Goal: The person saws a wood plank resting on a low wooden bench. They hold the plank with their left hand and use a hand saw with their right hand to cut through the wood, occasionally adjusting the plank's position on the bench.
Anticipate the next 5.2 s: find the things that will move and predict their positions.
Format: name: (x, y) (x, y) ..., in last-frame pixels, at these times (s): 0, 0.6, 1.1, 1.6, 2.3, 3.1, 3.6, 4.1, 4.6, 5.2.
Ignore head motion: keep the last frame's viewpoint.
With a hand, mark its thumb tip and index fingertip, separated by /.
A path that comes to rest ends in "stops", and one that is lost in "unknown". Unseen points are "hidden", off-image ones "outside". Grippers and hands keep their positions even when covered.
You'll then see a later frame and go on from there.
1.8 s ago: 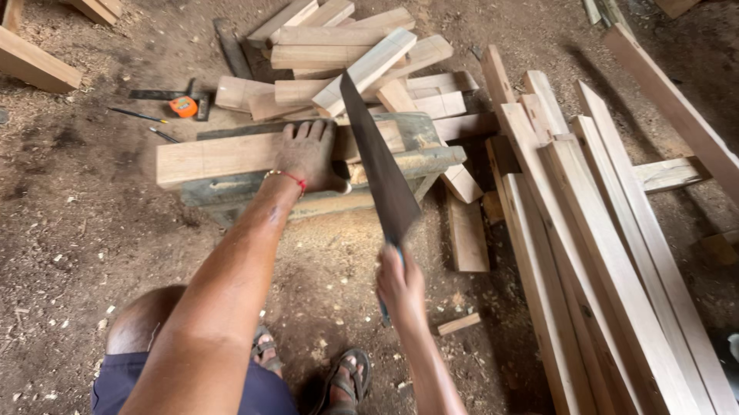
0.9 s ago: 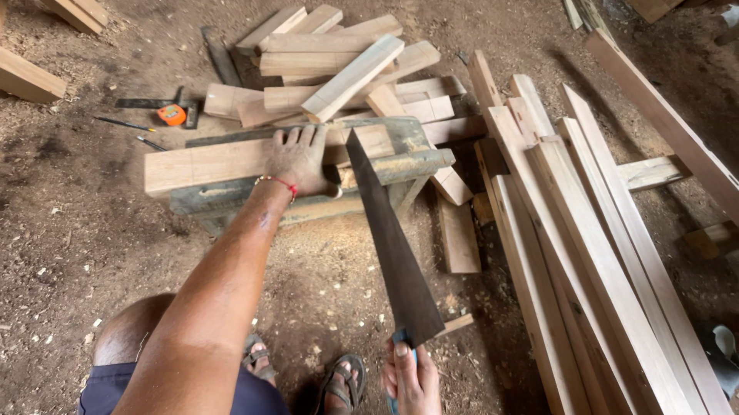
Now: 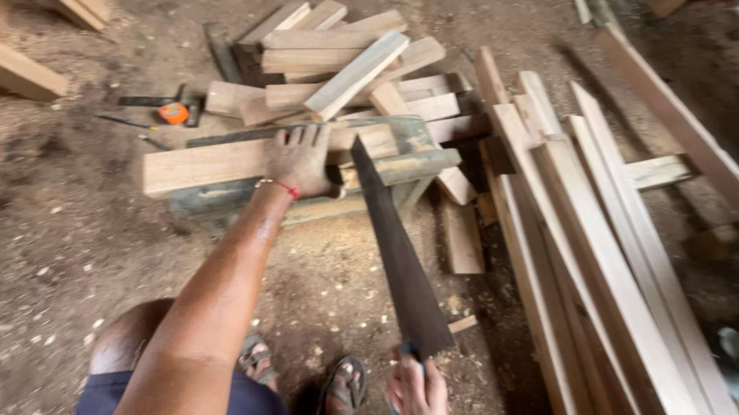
hand saw with blue handle: (406, 277) (400, 283) (378, 206) (367, 165) (371, 164) (392, 239) (386, 229) (407, 286) (389, 235) (381, 202)
right hand: (403, 358)/(393, 349) (415, 355)/(385, 354) (378, 274)/(369, 278) (365, 222)/(357, 231) (366, 219)/(357, 226) (392, 311)/(379, 309) (387, 295)/(387, 289) (409, 363)/(406, 352) (388, 304)/(385, 301) (382, 264)/(382, 257)

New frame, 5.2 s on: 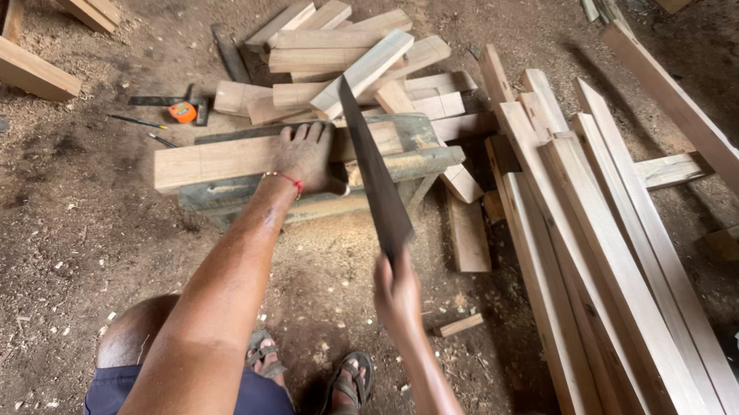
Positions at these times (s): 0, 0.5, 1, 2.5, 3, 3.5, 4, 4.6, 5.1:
hand saw with blue handle: (385, 198) (375, 167) (398, 232) (377, 161) (388, 216) (409, 278) (380, 168) (386, 205) (412, 287)
right hand: (384, 260)/(386, 254) (375, 223)/(377, 218) (396, 297)/(394, 298) (374, 218)/(377, 212) (390, 280)/(390, 271) (405, 347)/(400, 350) (380, 222)/(385, 214) (390, 268)/(389, 262) (414, 364)/(408, 361)

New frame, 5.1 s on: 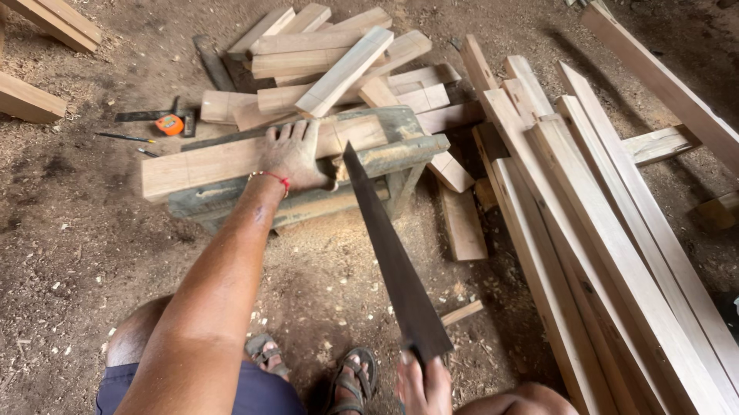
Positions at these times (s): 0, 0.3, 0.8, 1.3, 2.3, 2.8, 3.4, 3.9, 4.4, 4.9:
hand saw with blue handle: (403, 280) (432, 262) (429, 259) (425, 255) (430, 245) (405, 252) (379, 199) (363, 164) (387, 220) (395, 248)
short wood plank with pencil marks: (264, 156) (265, 156) (265, 156) (269, 156) (280, 151) (274, 161) (267, 158) stops
left hand: (337, 193)/(311, 119) (339, 170)/(309, 115) (333, 159)/(306, 123) (337, 156)/(318, 131) (344, 138)/(326, 115) (343, 192)/(323, 125) (336, 189)/(317, 133) (339, 192)/(315, 129) (336, 191)/(317, 130) (339, 195)/(320, 125)
right hand: (409, 356)/(403, 353) (433, 331)/(424, 342) (424, 319)/(416, 318) (418, 313)/(412, 311) (432, 321)/(425, 324) (413, 318)/(406, 331) (384, 261)/(378, 269) (371, 219)/(369, 222) (390, 281)/(385, 292) (399, 321)/(392, 325)

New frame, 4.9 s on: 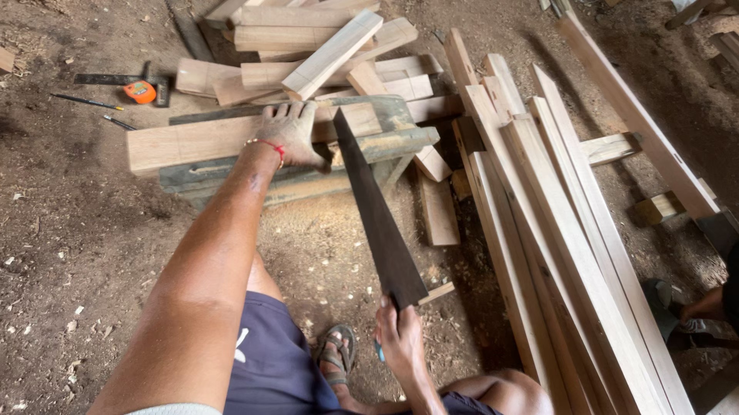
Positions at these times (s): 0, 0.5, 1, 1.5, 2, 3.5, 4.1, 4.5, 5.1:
hand saw with blue handle: (385, 234) (424, 274) (419, 263) (421, 261) (420, 262) (372, 189) (363, 169) (366, 174) (374, 196)
short wood plank with pencil marks: (254, 136) (258, 135) (258, 142) (257, 153) (256, 143) stops
left hand: (330, 179)/(310, 104) (331, 137)/(316, 98) (329, 150)/(310, 128) (330, 163)/(310, 141) (327, 150)/(329, 118) (327, 176)/(324, 108) stops
right hand: (389, 305)/(381, 308) (421, 339)/(411, 350) (415, 328)/(405, 336) (416, 323)/(407, 317) (416, 322)/(406, 317) (383, 251)/(379, 248) (370, 225)/(368, 227) (373, 230)/(372, 229) (383, 261)/(381, 256)

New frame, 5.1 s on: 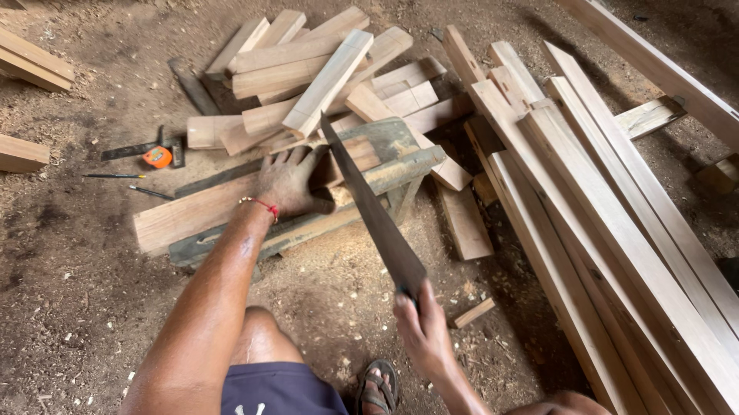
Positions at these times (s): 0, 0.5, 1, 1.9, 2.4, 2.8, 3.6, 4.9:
hand saw with blue handle: (383, 231) (392, 246) (376, 214) (354, 177) (361, 188) (399, 256) (406, 264) (371, 205)
right hand: (402, 299)/(401, 292) (413, 312)/(410, 299) (392, 277)/(398, 259) (368, 234)/(374, 221) (373, 244)/(380, 228) (414, 327)/(411, 315) (425, 343)/(421, 339) (384, 272)/(386, 259)

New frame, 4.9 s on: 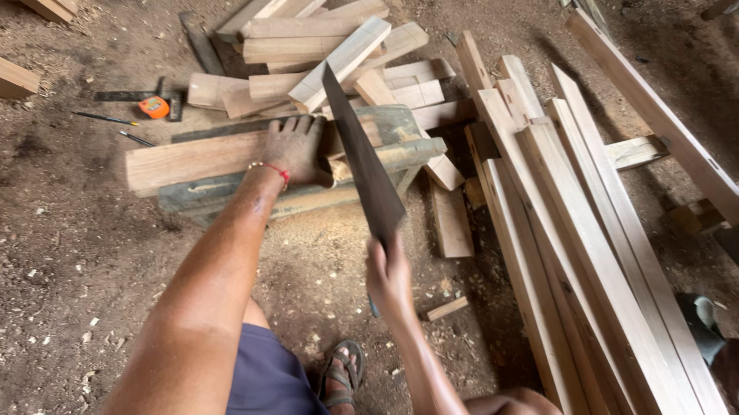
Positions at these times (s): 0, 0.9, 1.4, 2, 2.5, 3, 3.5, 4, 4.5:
hand saw with blue handle: (373, 184) (400, 264) (373, 177) (390, 227) (402, 262) (366, 168) (373, 179) (404, 266) (387, 225)
right hand: (376, 251)/(379, 240) (401, 340)/(395, 338) (375, 235)/(375, 229) (392, 298)/(388, 302) (402, 336)/(396, 344) (370, 233)/(369, 224) (376, 239)/(376, 234) (406, 335)/(400, 348) (387, 294)/(384, 300)

